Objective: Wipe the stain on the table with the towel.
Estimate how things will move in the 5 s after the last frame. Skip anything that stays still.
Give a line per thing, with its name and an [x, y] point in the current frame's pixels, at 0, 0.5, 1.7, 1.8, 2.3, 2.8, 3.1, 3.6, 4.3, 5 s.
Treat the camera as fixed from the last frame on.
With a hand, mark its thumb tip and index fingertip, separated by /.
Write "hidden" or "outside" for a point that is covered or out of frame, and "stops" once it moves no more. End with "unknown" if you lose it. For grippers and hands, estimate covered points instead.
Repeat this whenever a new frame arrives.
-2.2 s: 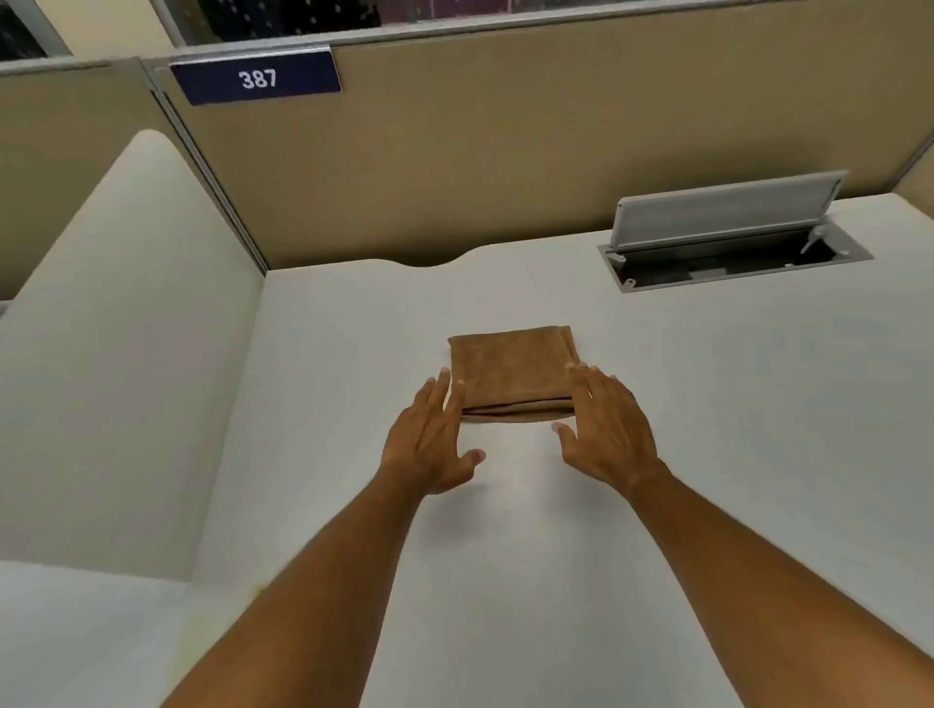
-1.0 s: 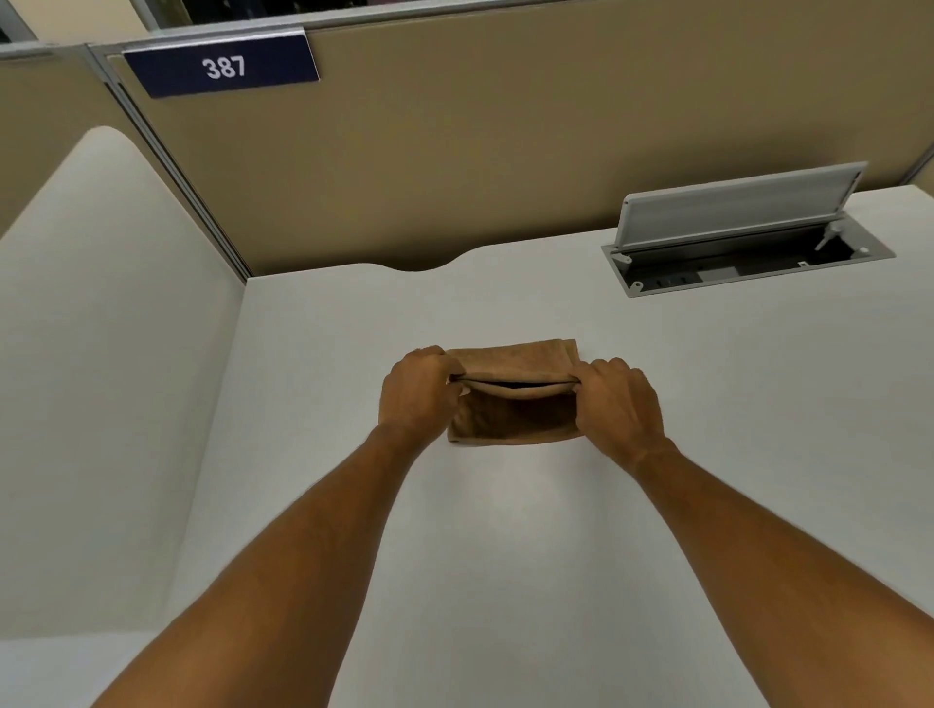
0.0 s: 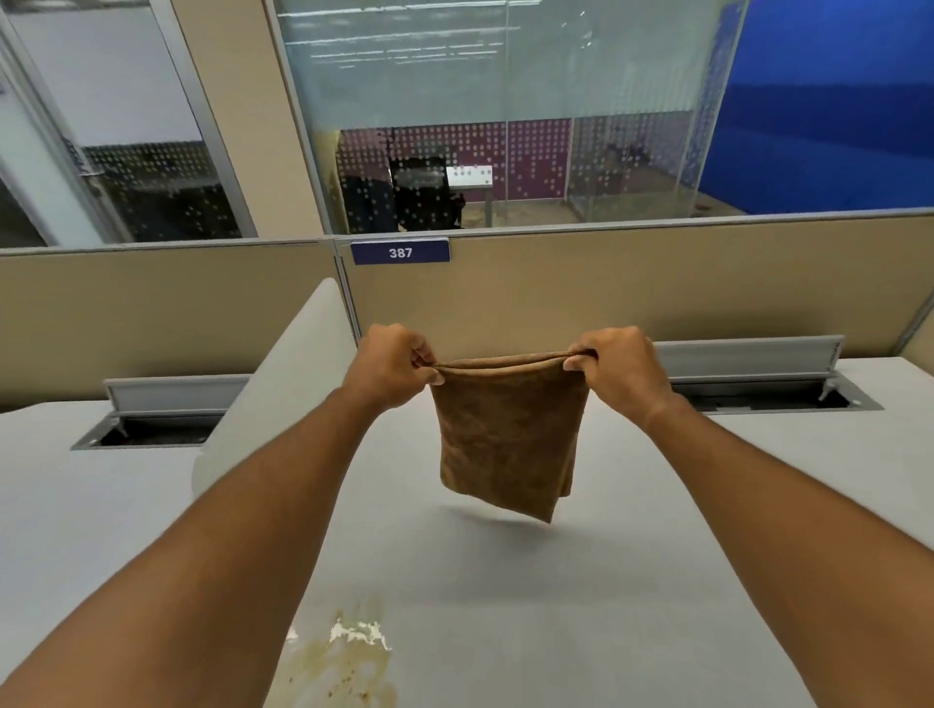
brown towel: [511, 434] [395, 480] [293, 549] [293, 594] outside outside outside [325, 707] [341, 700] [386, 702]
left hand: [442, 377]/[436, 364] [311, 418]/[307, 402] [220, 509]/[222, 498] [218, 557]/[220, 546] outside outside/[212, 701] outside/[202, 670] outside/[211, 668] stops
right hand: [568, 355]/[568, 353] [460, 385]/[459, 384] [380, 493]/[385, 491] [378, 542]/[384, 540] outside outside/[322, 687] [262, 702]/[318, 629] [305, 652]/[339, 608] [319, 643]/[339, 613] [363, 644]/[398, 609]

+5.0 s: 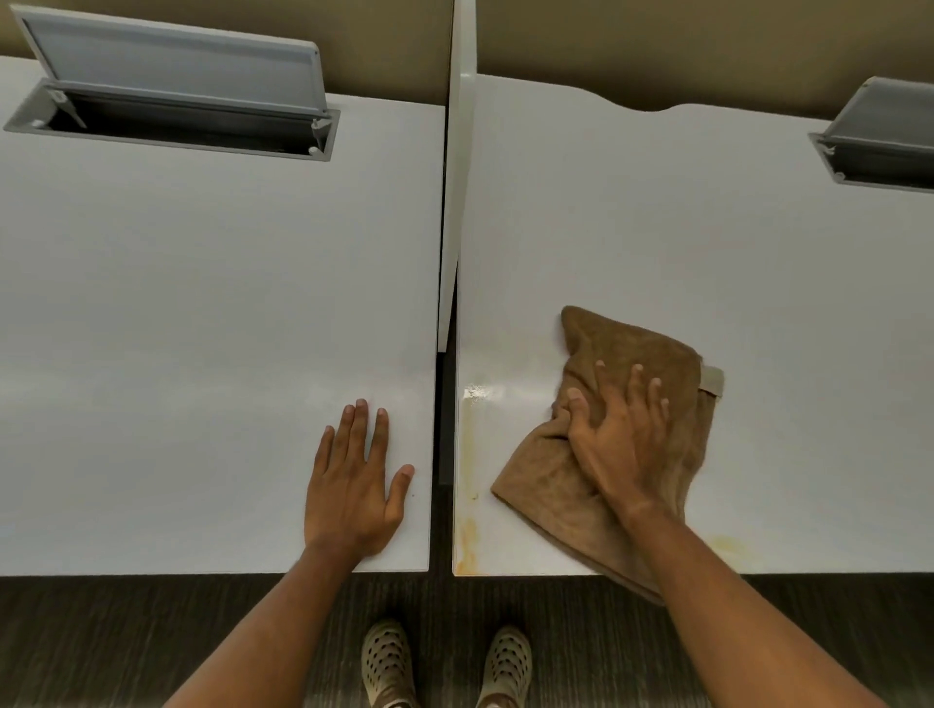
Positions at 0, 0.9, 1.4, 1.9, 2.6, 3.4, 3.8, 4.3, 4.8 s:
brown towel: [622, 447] [615, 453] [567, 442] [518, 494] [524, 500] [742, 531] [572, 512] [698, 518] [562, 494]
right hand: [577, 394]/[603, 362] [570, 397]/[583, 371] [547, 399]/[555, 362] [482, 479]/[467, 428] [485, 484]/[477, 432] [722, 514]/[748, 483] [542, 524]/[561, 471] [653, 496]/[682, 460] [525, 458]/[546, 412]

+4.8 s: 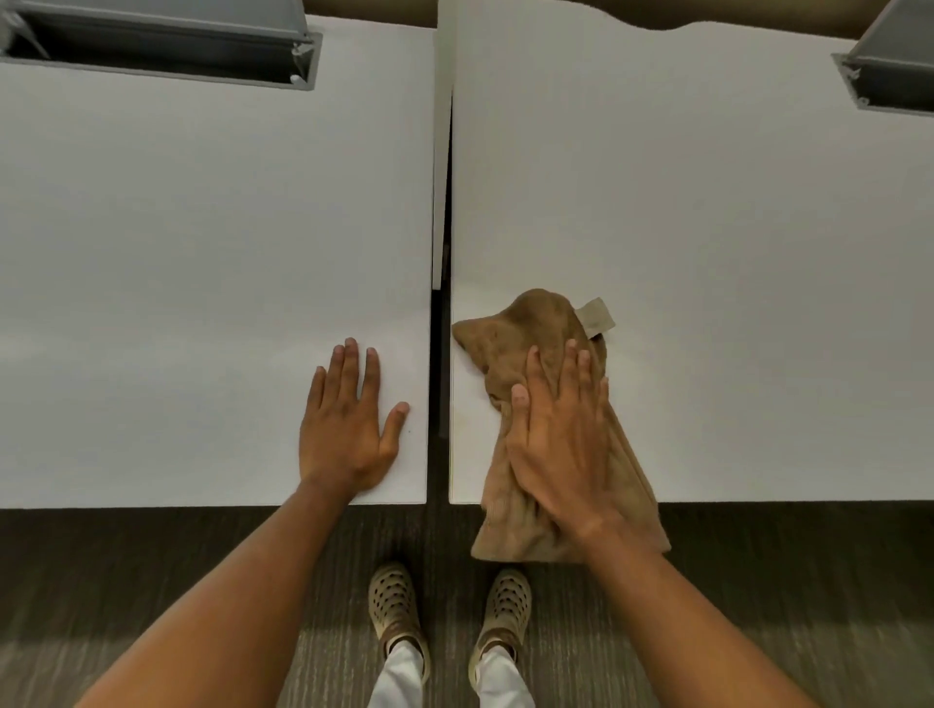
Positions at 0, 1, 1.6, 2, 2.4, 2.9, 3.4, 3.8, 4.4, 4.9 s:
brown towel: [559, 425] [513, 442] [496, 447] [487, 455] [503, 459] [509, 474] [508, 480] [512, 464] [513, 438] [514, 476]
left hand: [401, 405]/[366, 348] [389, 423]/[348, 368] stops
right hand: [522, 389]/[544, 344] [466, 407]/[509, 347] [457, 439]/[490, 369] [432, 444]/[429, 423] [424, 395]/[430, 388] [429, 440]/[427, 426] [426, 471]/[411, 444] [419, 498]/[436, 490] [420, 393]/[437, 393] [456, 477]/[451, 462]

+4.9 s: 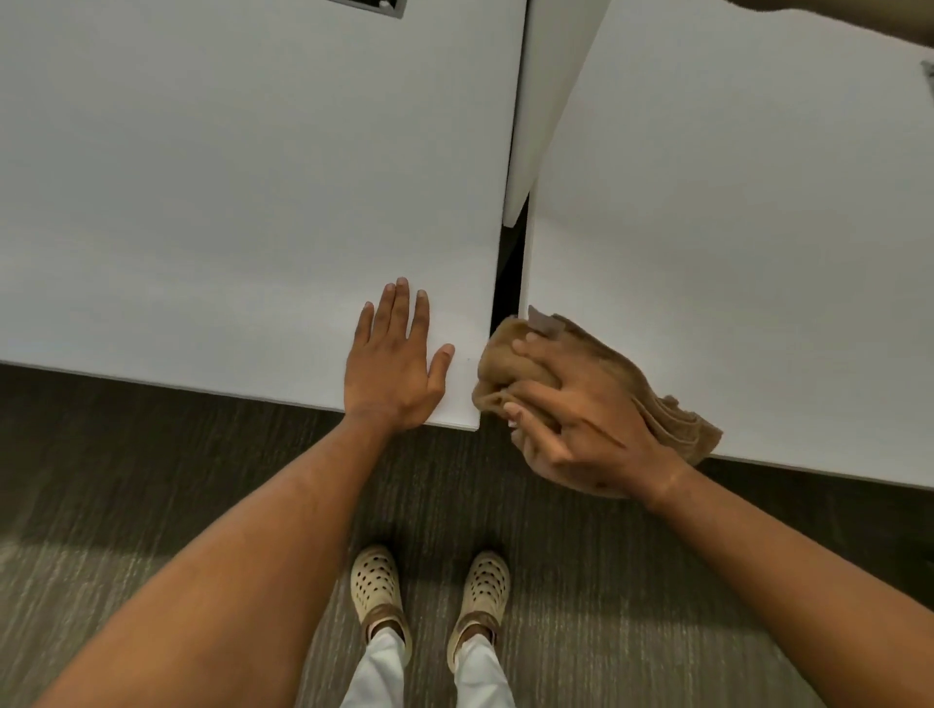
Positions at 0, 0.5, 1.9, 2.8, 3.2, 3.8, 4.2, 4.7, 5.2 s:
brown towel: [587, 400] [607, 347] [630, 356] [599, 360] [690, 368] [721, 384] [597, 359] [590, 355] [584, 354]
right hand: [529, 394]/[519, 383] [584, 251]/[585, 227] [621, 436]/[615, 386] [542, 423]/[540, 375] [719, 456]/[717, 409] [683, 453]/[685, 405] [544, 436]/[550, 382] [498, 407]/[507, 368] [495, 408]/[500, 366]

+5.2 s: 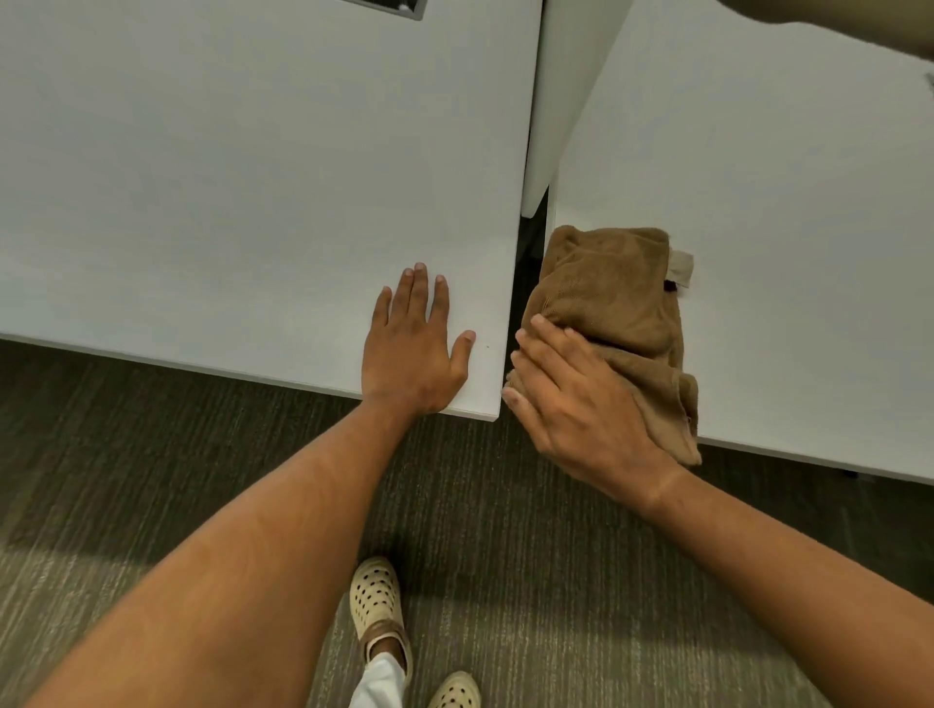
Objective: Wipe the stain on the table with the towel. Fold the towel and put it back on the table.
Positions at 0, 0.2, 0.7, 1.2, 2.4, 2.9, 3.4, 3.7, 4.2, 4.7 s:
brown towel: [610, 336] [619, 341] [635, 286] [634, 272] [647, 283] [650, 286] [671, 279] [744, 234] outside outside
left hand: [467, 330]/[436, 272] [467, 330]/[435, 273] [468, 330]/[435, 274] [473, 336]/[455, 277] [532, 305]/[535, 316] [536, 315]/[540, 322] [561, 299]/[563, 299] [627, 247]/[634, 250] outside outside
right hand: [517, 392]/[521, 351] [579, 410]/[574, 363] [593, 306]/[596, 260] [586, 339]/[585, 289] [687, 400]/[669, 392] [687, 414]/[670, 404] [721, 383]/[707, 382] [847, 301]/[823, 317] outside outside

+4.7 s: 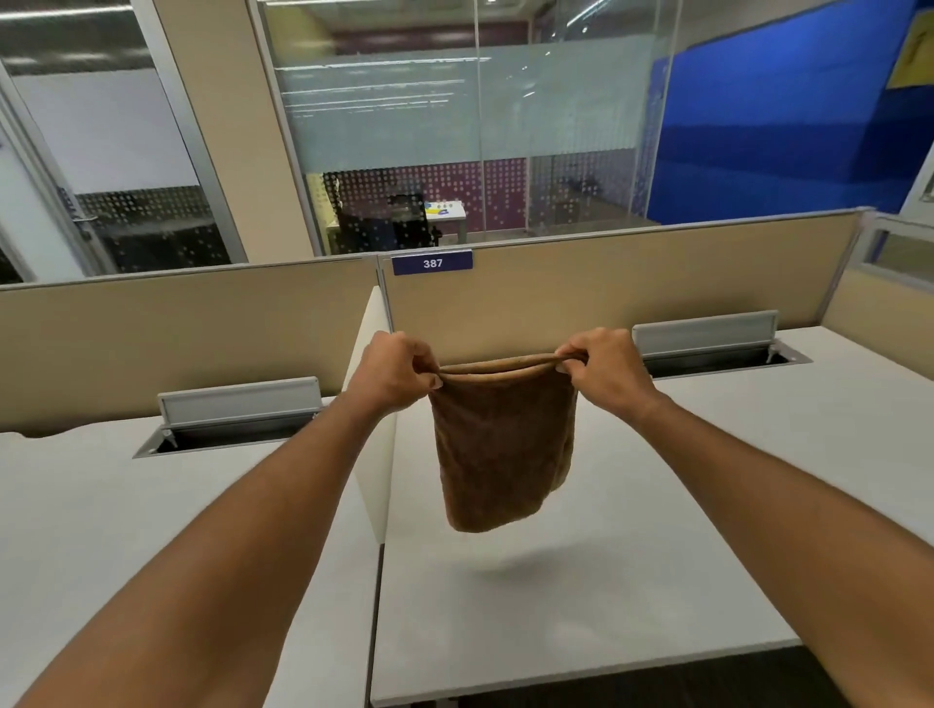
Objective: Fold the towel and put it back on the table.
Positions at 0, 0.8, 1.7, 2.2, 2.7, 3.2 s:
brown towel: [505, 441] [550, 362] [622, 341] [618, 394] [602, 411] [600, 427]
left hand: [440, 382]/[439, 372] [505, 317]/[496, 308] [573, 314]/[570, 311] [563, 343]/[562, 341] [557, 382]/[556, 382] [561, 436]/[558, 439]
right hand: [562, 361]/[555, 355] [608, 304]/[611, 305] [662, 304]/[661, 304] [645, 335]/[644, 336] [634, 379]/[630, 382] [638, 428]/[641, 430]

